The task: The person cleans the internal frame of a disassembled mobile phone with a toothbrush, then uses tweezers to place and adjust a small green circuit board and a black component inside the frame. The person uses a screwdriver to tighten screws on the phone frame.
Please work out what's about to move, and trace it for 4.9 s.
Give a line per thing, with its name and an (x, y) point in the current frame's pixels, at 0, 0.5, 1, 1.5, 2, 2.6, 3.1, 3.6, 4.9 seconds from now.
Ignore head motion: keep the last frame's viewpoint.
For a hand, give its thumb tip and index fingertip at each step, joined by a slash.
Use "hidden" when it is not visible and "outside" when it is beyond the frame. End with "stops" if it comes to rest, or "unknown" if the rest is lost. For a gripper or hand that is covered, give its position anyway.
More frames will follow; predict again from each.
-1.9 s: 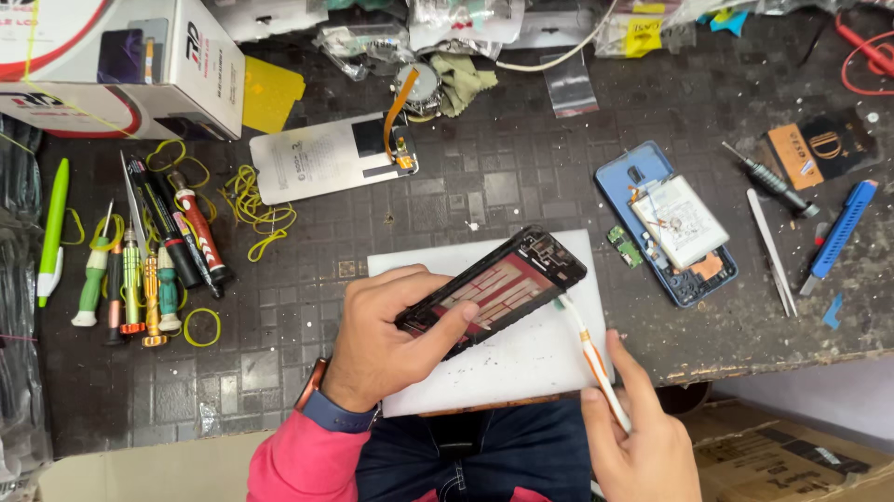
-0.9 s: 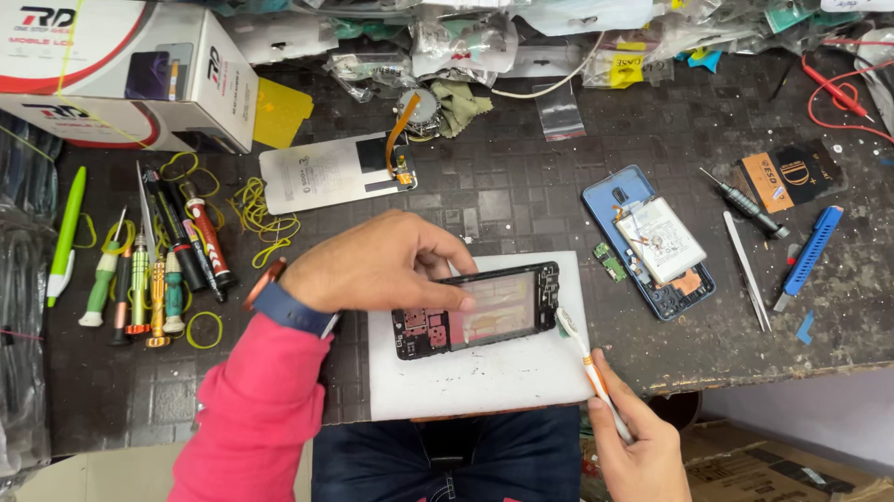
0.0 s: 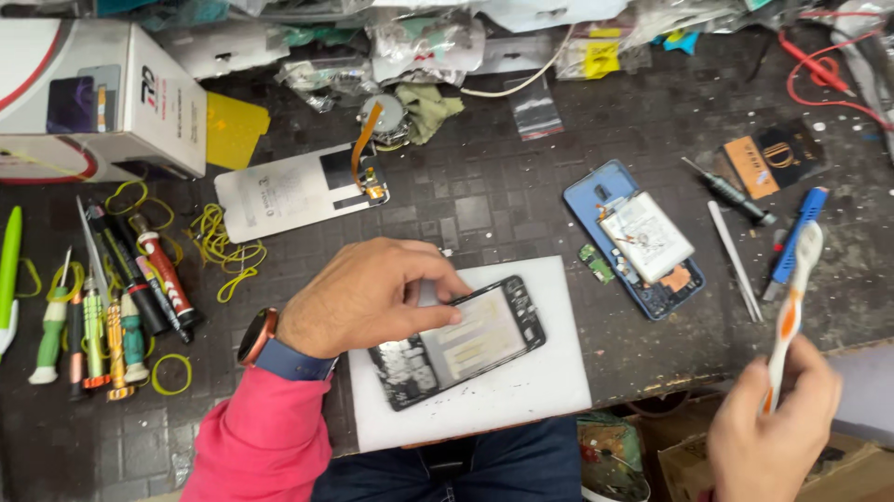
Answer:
black phone internal frame: (458, 343) (443, 353) stops
white and orange toothbrush: (789, 319) (779, 229) (739, 246) stops
small green circuit board: (596, 264) (596, 264) (596, 264) (582, 278) (564, 338) (542, 356) (566, 359) (552, 345) (515, 328)
left hand: (454, 320)/(454, 300) (448, 323)/(454, 307) (454, 331)/(447, 311) stops
right hand: (760, 368)/(784, 341) (785, 280)/(801, 259) (598, 286)/(601, 257) (587, 299)/(592, 278) (575, 349)/(581, 335) (551, 362)/(554, 352) (574, 364)/(570, 338) (567, 355)/(573, 342) (520, 362)/(525, 345)

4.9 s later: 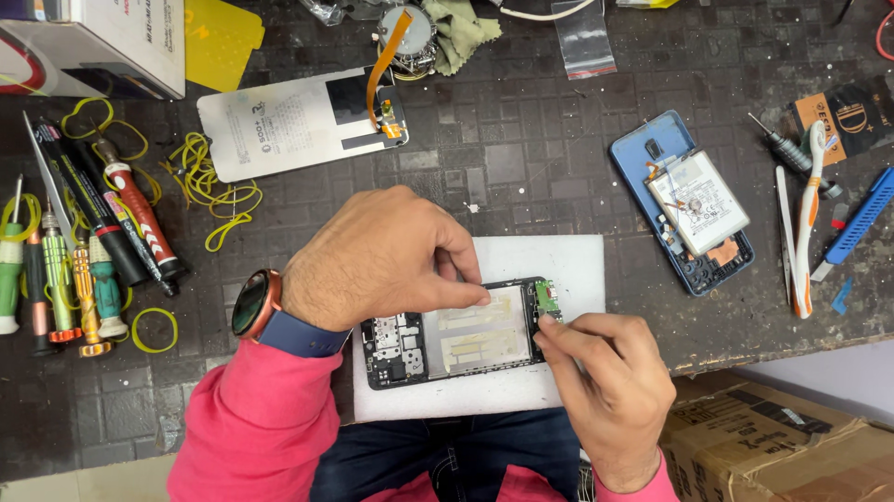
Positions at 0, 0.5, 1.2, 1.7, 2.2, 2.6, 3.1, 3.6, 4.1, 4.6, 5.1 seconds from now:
black phone internal frame: (458, 333) (459, 332) (459, 334) (459, 334) (464, 325) (481, 313) (491, 379) (497, 381) stops
small green circuit board: (546, 303) (541, 311) (544, 309) (580, 339) (611, 337) (622, 341) (609, 330) (525, 319) stops
left hand: (476, 301)/(467, 279) (478, 301)/(463, 281) (479, 306)/(465, 282) (510, 304)/(509, 268) (498, 283)/(489, 264) (501, 257)/(526, 192) (504, 333)/(505, 312) (512, 346)/(509, 323) (517, 343)/(510, 320) (510, 341)/(510, 322) (514, 337)/(502, 321)
right hand: (543, 337)/(553, 321) (543, 341)/(563, 281) (547, 331)/(546, 286) (578, 348)/(602, 338) (611, 359)/(636, 357) (614, 359)/(653, 362) (613, 344)/(641, 341) (542, 334)/(562, 317) (541, 326)/(562, 315) (547, 321)/(566, 318) (537, 325)/(557, 317)

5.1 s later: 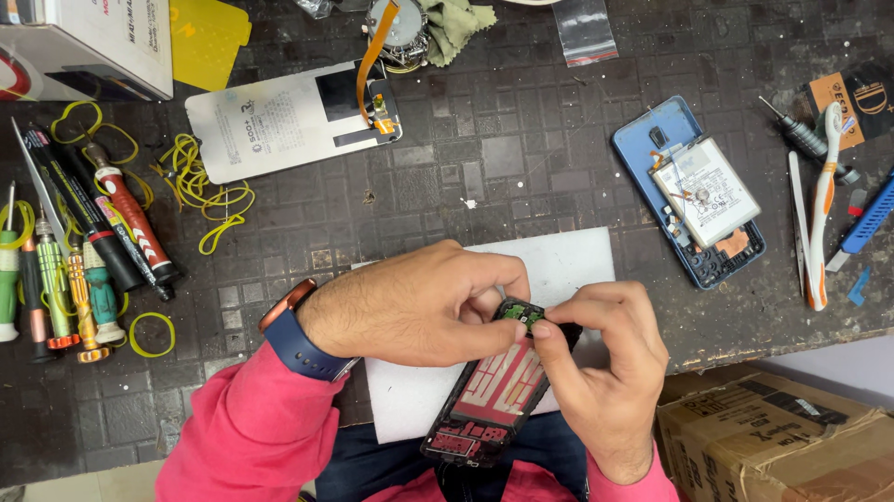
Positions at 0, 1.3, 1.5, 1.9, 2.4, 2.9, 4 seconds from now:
black phone internal frame: (497, 383) (461, 348) (466, 339) (474, 334) (467, 342) (473, 341) (482, 339)
small green circuit board: (524, 317) (536, 302) (542, 289) (549, 286) (548, 297) (554, 303) (563, 308)
left hand: (514, 336)/(503, 318) (518, 292)/(544, 266) (531, 275)/(547, 199) (535, 281)/(539, 252) (534, 304)/(544, 266) (526, 299)/(543, 273) (544, 297)/(557, 279)
right hand: (539, 322)/(560, 313) (618, 318)/(582, 311) (622, 318)/(595, 302) (624, 326)/(603, 303) (664, 330)/(660, 325) (654, 330)/(653, 328) (642, 323)/(628, 320)

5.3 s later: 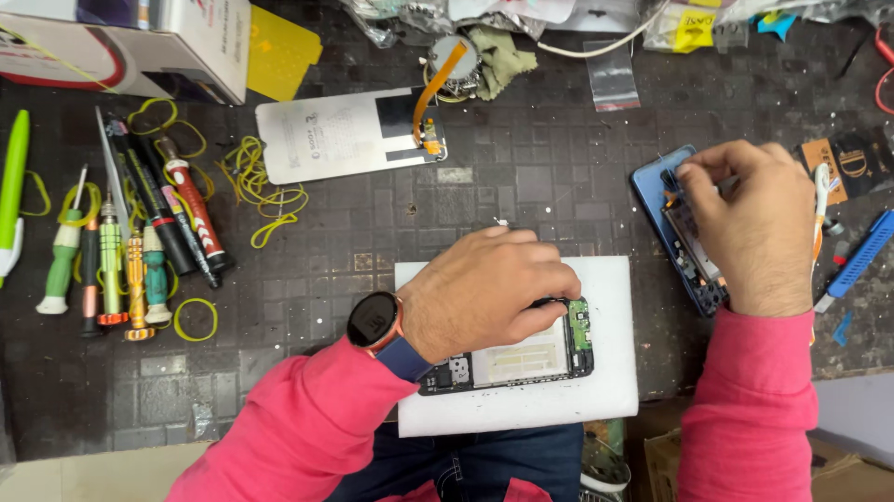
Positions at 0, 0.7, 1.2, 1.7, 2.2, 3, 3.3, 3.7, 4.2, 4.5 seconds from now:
small black phone component: (672, 179) (774, 157) (589, 359) (584, 360) stops
right hand: (685, 177)/(698, 179) (770, 186)/(781, 183) (583, 377)/(600, 360) (581, 383)/(592, 363) (581, 380)/(592, 364) (580, 375)/(593, 365) (579, 371)/(596, 354) (579, 366)/(589, 354) (592, 381)/(594, 360) (588, 387)/(583, 361)

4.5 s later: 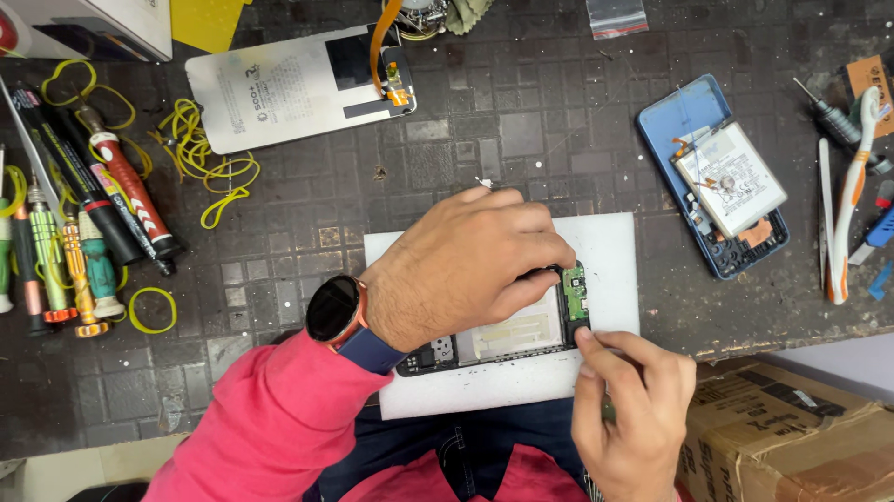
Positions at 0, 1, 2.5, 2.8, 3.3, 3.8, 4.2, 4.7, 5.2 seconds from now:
left hand: (548, 284)/(557, 264) (550, 285)/(569, 273) (538, 279)/(585, 246) (543, 294)/(563, 292) (546, 280)/(575, 253) (546, 283)/(572, 256) (549, 281)/(562, 260) (562, 238)/(568, 197) (587, 278)/(581, 217)
right hand: (587, 360)/(581, 333) (582, 362)/(575, 330) (581, 369)/(571, 331) (580, 368)/(570, 332) (582, 367)/(571, 330) (650, 344)/(690, 328) (683, 113)/(721, 111) (753, 78)/(760, 90) (615, 185)/(615, 176)

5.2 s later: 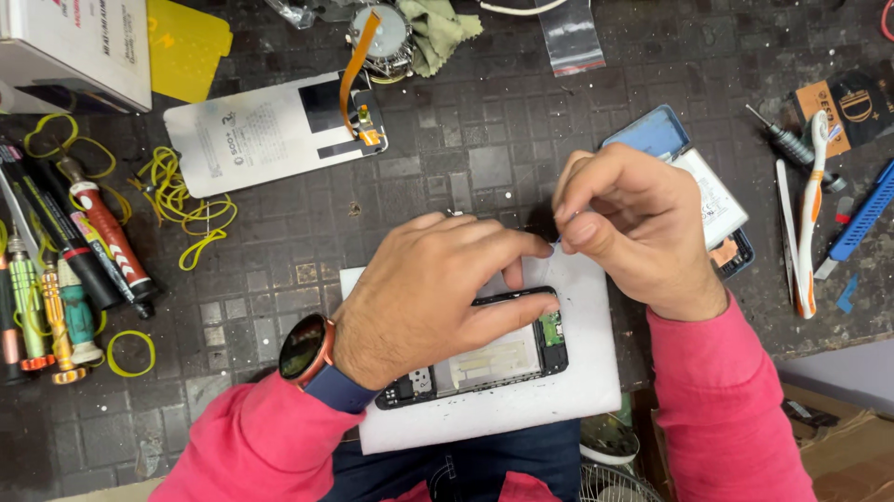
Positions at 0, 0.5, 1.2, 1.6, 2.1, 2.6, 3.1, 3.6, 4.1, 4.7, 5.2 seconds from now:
thin blue antenna cable: (557, 240) (540, 221) (493, 195) (496, 195) (513, 231) (509, 226) (524, 248) (538, 268) (506, 295) (498, 286) (499, 290)
left hand: (550, 313)/(541, 255) (533, 257)/(522, 239) (522, 232)/(515, 218) (522, 236)/(517, 224) (535, 258)/(531, 234) (533, 256)/(532, 232) (536, 308)/(547, 271) (535, 291)/(537, 264) (524, 305)/(520, 293) (521, 297)/(514, 286) (515, 299)/(512, 291)
right hand: (567, 225)/(570, 214) (580, 180)/(545, 189) (596, 161)/(565, 202) (603, 152)/(571, 192) (574, 213)/(559, 202) (545, 258)/(552, 255) (543, 269)/(554, 258) (544, 276)/(548, 272) (572, 214)/(559, 195) (615, 264)/(614, 252) (518, 391)/(570, 282)

